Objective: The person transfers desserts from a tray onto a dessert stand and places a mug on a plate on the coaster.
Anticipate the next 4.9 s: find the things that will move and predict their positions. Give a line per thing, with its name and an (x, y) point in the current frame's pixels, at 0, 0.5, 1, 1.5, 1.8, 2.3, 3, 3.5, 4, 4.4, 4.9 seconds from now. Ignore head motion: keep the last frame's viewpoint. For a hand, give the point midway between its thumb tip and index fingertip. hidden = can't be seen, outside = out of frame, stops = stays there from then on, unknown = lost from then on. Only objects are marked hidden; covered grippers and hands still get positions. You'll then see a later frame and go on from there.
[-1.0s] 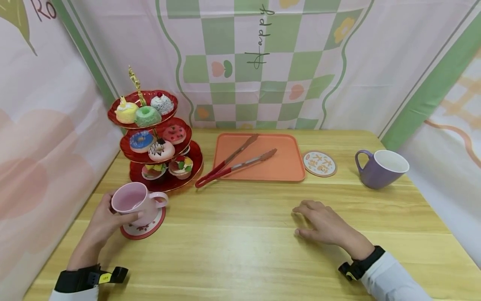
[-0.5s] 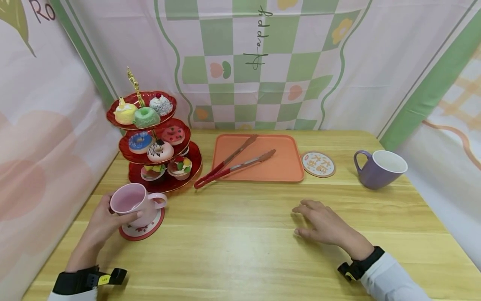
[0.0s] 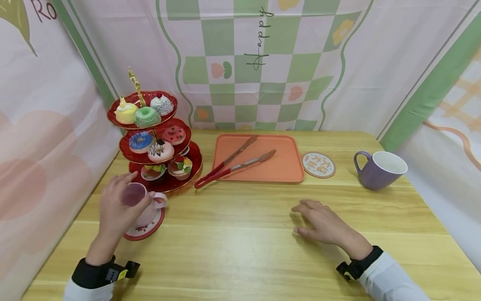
left hand: (151, 186) (183, 189) (214, 201) (232, 214) (233, 214) (233, 217) stops
right hand: (303, 221) (304, 219) (304, 216) (303, 214) (307, 208) (325, 181) (337, 168) (335, 169) (340, 165) (341, 162) (342, 159)

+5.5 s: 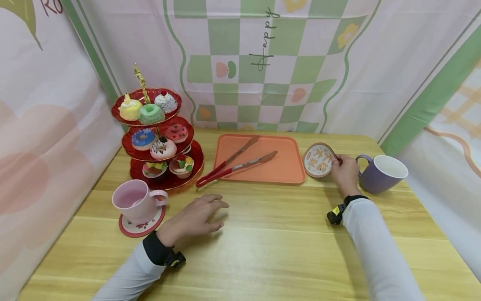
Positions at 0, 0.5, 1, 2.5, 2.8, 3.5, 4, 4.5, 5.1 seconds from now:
round white coaster with orange characters: (319, 161) (323, 158) (313, 166) (266, 195) (261, 198) (257, 201) (252, 202) (237, 203) (217, 204)
left hand: (233, 218) (232, 217) (233, 215) (239, 208) (242, 196) (247, 198) (241, 196) (227, 197) (205, 198)
right hand: (345, 157) (349, 160) (337, 171) (289, 194) (286, 196) (279, 200) (277, 202) (284, 209) (287, 215)

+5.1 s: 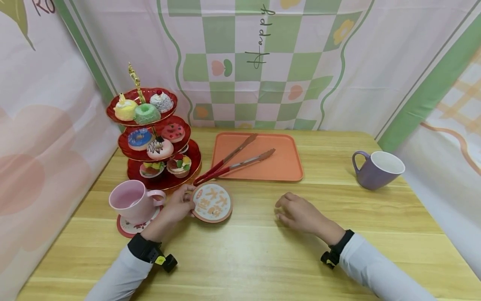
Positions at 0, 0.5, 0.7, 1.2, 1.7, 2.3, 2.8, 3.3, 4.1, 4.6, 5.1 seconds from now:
round white coaster with orange characters: (211, 203) (198, 207) (198, 210) (199, 213) (191, 204) stops
left hand: (203, 198) (190, 201) (190, 204) (191, 210) (195, 212) (215, 211) (240, 212) (242, 214) (242, 219) stops
right hand: (285, 213) (286, 213) (286, 213) (287, 214) (286, 215) (286, 214) (284, 214) (289, 211) (334, 188) (368, 187) unknown

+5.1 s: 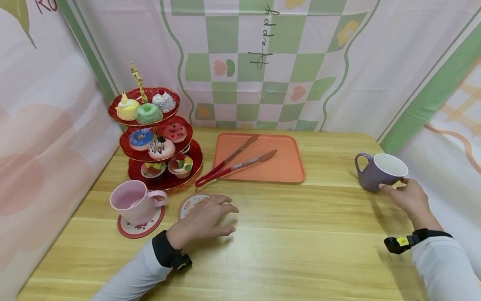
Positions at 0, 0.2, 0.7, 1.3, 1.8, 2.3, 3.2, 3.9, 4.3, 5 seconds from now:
purple mug with white interior: (383, 171) (383, 171) (383, 172) (383, 172) (384, 174) (386, 171) (342, 175) (313, 185) (298, 192) (280, 201)
left hand: (244, 223) (245, 223) (245, 224) (245, 223) (244, 223) (243, 224) (245, 222) (245, 218) (246, 212) (258, 203)

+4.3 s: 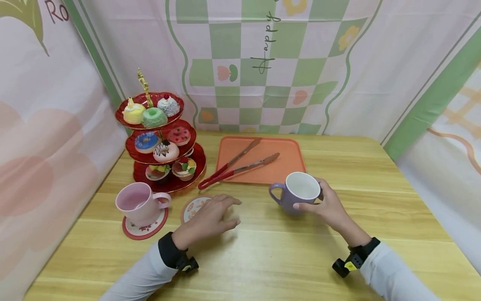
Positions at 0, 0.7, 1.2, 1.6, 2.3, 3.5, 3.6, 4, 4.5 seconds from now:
purple mug with white interior: (299, 193) (282, 202) (276, 204) (274, 203) (269, 203) (219, 198) (216, 199) (203, 201) (201, 202)
left hand: (248, 214) (260, 205) (260, 207) (258, 206) (249, 205) (200, 199) (196, 200) (183, 201) (184, 201)
right hand: (311, 192) (292, 201) (285, 204) (284, 203) (282, 202) (309, 214) stops

